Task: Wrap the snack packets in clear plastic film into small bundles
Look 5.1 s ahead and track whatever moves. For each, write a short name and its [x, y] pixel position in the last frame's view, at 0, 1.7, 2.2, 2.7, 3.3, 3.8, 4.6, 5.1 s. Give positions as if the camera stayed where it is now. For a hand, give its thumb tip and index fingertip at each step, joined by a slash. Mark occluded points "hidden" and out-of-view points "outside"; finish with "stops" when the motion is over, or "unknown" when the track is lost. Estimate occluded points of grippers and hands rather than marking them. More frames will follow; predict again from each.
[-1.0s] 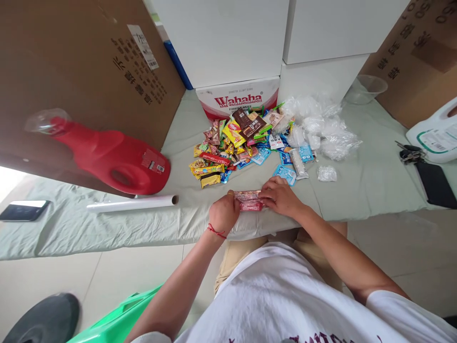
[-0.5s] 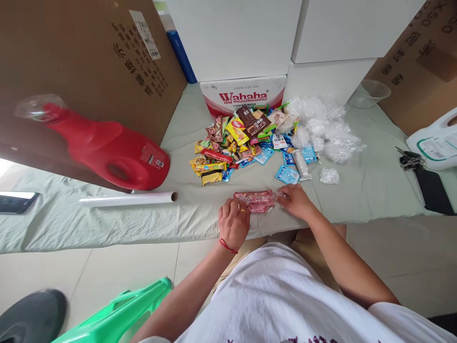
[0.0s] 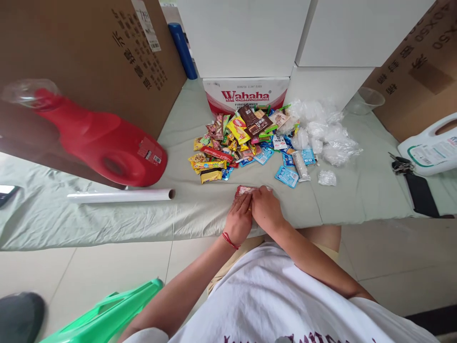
red snack packet bundle in clear film: [253, 192] [361, 175] [359, 132] [357, 106] stops
piece of clear plastic film: [327, 178] [327, 178] [327, 178] [327, 178] [325, 176] [281, 184] [265, 176] [272, 174]
left hand: [251, 209]/[258, 196] [329, 182]/[333, 173] [309, 196]/[318, 190] [316, 201]/[322, 193] [313, 190]/[321, 193] [279, 179]/[276, 179] [251, 169]/[252, 170] [259, 167]/[257, 161]
right hand: [255, 197]/[254, 197] [360, 171]/[360, 167] unknown

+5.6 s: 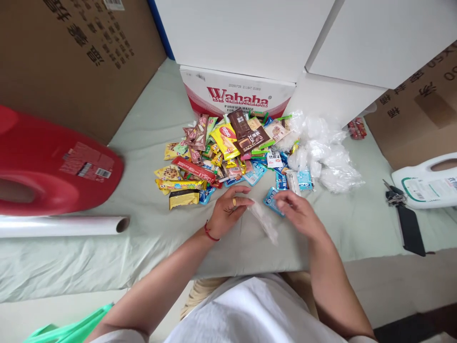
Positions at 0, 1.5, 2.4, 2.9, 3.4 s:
piece of clear plastic film: [264, 219] [255, 211] [260, 210] [259, 220] [254, 214]
left hand: [249, 204]/[254, 205] [241, 194]/[236, 200] [256, 201]/[259, 214] [236, 198]/[226, 216] [224, 209]/[220, 208]
right hand: [273, 208]/[271, 207] [268, 212]/[270, 207] [274, 212]/[277, 202] [304, 216]/[303, 217] [302, 212]/[299, 212]

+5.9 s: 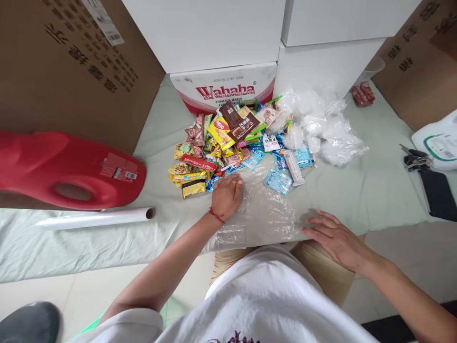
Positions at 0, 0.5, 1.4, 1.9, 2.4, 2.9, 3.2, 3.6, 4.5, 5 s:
piece of clear plastic film: [258, 212] [254, 212] [268, 208] [265, 209] [261, 212] [252, 210] [251, 204] [251, 201] [240, 200] [250, 189]
brown cocoa snack packets: [239, 123] [239, 123] [238, 124] [231, 108] [242, 160] [252, 212] [252, 209] [253, 204] [245, 194] [245, 194]
left hand: [241, 182]/[244, 181] [243, 188]/[242, 173] [237, 201]/[239, 184] [242, 206]/[238, 184] [244, 208]/[236, 182] [243, 209]/[235, 182] [240, 207]/[236, 181] [235, 209]/[229, 181] [211, 237]/[220, 234] [243, 206]/[243, 195]
right hand: [316, 237]/[299, 234] [284, 251]/[271, 228] [258, 131]/[249, 119] [239, 115]/[252, 116] unknown

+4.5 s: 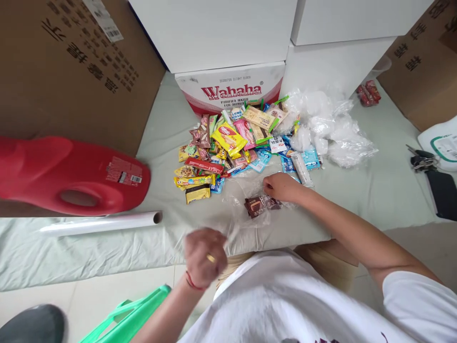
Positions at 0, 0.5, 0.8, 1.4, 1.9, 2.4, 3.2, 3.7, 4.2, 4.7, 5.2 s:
piece of clear plastic film: [248, 202] [258, 190] [258, 187] [255, 192] [248, 193] [247, 194] [243, 195] [245, 201] [256, 197] [267, 197] [265, 199]
brown cocoa snack packets: [261, 205] [261, 205] [261, 205] [261, 205] [261, 205] [261, 205] [261, 205] [248, 197] [247, 200] [257, 201] [256, 201]
left hand: [223, 241]/[231, 238] [252, 208]/[252, 197] [241, 206]/[242, 199] [240, 215]/[249, 203] [225, 202]/[229, 191] [222, 192]/[213, 184] [216, 201]/[224, 187] [218, 210]/[227, 210] [224, 224]/[237, 225] [246, 216]/[255, 204] [246, 216]/[258, 206]
right hand: [266, 189]/[267, 191] [270, 189]/[272, 190] [274, 166]/[274, 167] [228, 179]/[229, 183] [230, 165]/[228, 167] [250, 180]/[247, 174] [256, 182]/[251, 184] [270, 189]/[266, 191] [292, 180]/[290, 171] [288, 175]/[288, 176] [285, 188]/[286, 189]

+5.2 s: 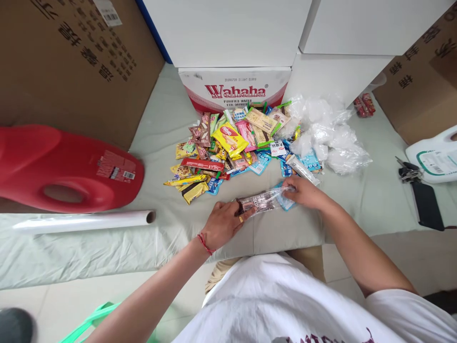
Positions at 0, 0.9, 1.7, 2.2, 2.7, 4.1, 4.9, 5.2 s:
piece of clear plastic film: [263, 202] [240, 210] [255, 201] [294, 211] [350, 186] stops
brown cocoa snack packets: [256, 205] [247, 204] [257, 201] [297, 211] [350, 186] [352, 189] stops
piece of clear plastic film: hidden [322, 152] [322, 152] [322, 152] [322, 152] [276, 192] [270, 197] [270, 193]
left hand: [243, 218]/[256, 209] [228, 219]/[226, 222] [262, 216]/[259, 198] [289, 205]/[286, 204] [261, 207]/[258, 199] [258, 197]/[251, 198] [269, 195]/[253, 189] [256, 193]/[250, 197]
right hand: [283, 192]/[284, 193] [250, 222]/[238, 212] [294, 194]/[285, 190] [295, 212]/[286, 203] [353, 183]/[354, 186] [293, 194]/[296, 195] [271, 199]/[266, 201] [291, 194]/[291, 193]

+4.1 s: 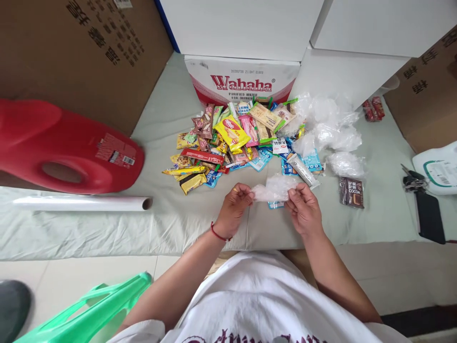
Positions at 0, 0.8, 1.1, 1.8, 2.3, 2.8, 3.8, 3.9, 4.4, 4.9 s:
piece of clear plastic film: [274, 190] [267, 195] [267, 191] [268, 198] [252, 208] [242, 208] [254, 219] [259, 218] [258, 218] [262, 215]
light blue snack packet: [276, 201] [276, 201] [276, 201] [276, 201] [276, 201] [276, 201] [276, 201] [276, 201] [276, 195] [302, 177]
left hand: [255, 193]/[248, 193] [266, 192]/[251, 185] [253, 188]/[247, 193] [242, 191]/[235, 193] [232, 193]/[228, 198] [212, 187]/[228, 196] [251, 212]/[254, 201] [256, 217]/[255, 204] [243, 231]/[247, 207] [255, 226]/[251, 193]
right hand: [290, 192]/[293, 195] [267, 196]/[263, 198] [289, 192]/[288, 192] [305, 198]/[304, 197] [277, 218]/[274, 212] [251, 216]/[253, 220] [276, 187]/[279, 190] [287, 184]/[288, 187] [280, 192]/[276, 177] [307, 181]/[314, 179]

